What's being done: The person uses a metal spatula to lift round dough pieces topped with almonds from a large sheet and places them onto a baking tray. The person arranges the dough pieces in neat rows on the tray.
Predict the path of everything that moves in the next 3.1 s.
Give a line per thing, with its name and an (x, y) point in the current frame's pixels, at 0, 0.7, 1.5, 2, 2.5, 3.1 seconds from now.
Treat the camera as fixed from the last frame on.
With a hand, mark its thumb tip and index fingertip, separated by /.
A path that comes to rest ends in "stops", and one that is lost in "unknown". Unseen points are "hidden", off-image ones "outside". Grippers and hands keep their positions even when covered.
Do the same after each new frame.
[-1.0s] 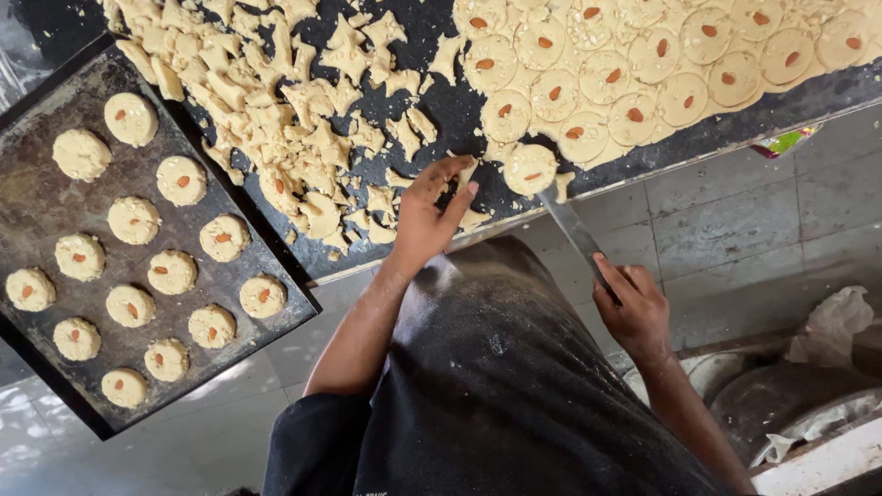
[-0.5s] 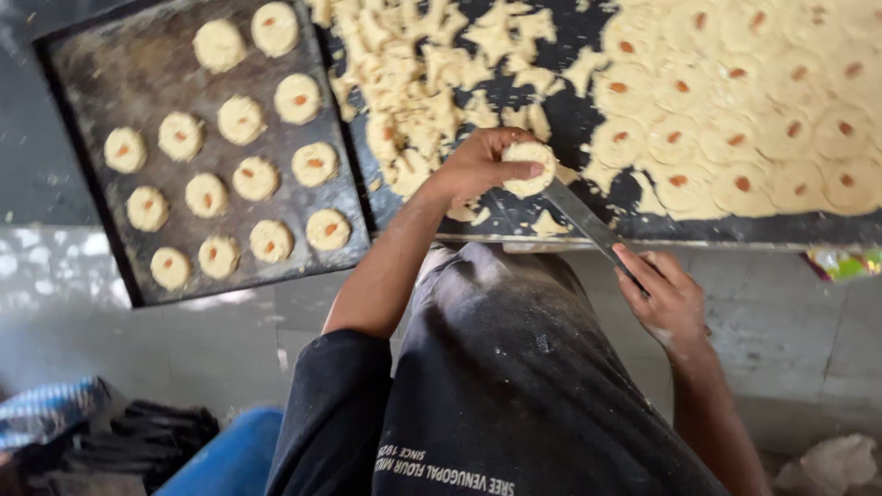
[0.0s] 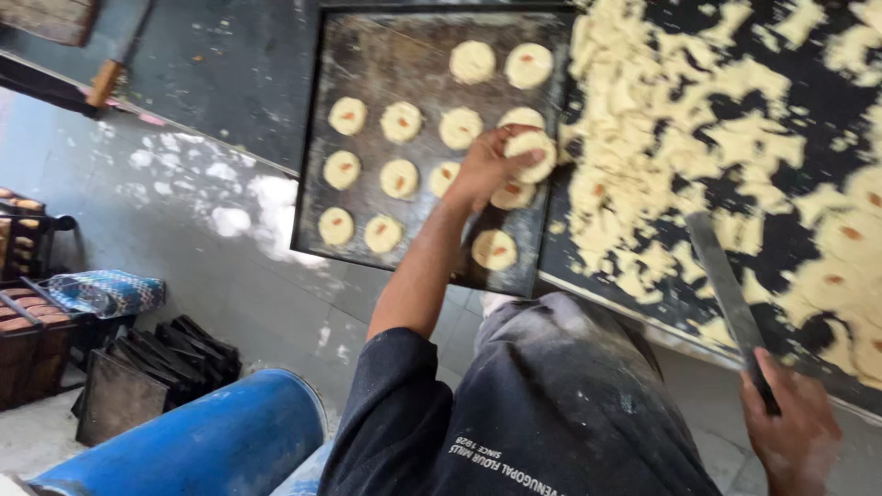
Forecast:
metal spatula: (730, 303) (710, 344) (840, 426) (840, 411) (792, 373) (747, 306)
round dough piece with almond: (531, 156) (441, 79) stops
round dough piece with almond: (848, 236) (848, 236) (848, 236) (865, 322) (725, 264) (530, 125)
left hand: (540, 153)/(540, 136) (422, 21)/(423, 23) (647, 232)/(650, 204) (754, 334)/(758, 308) (762, 274)/(760, 255) (532, 131)/(529, 111)
right hand: (749, 378)/(760, 360) (704, 414)/(725, 397) (812, 491)/(836, 472) (813, 468)/(843, 452) (803, 432)/(819, 415) (767, 382)/(782, 365)

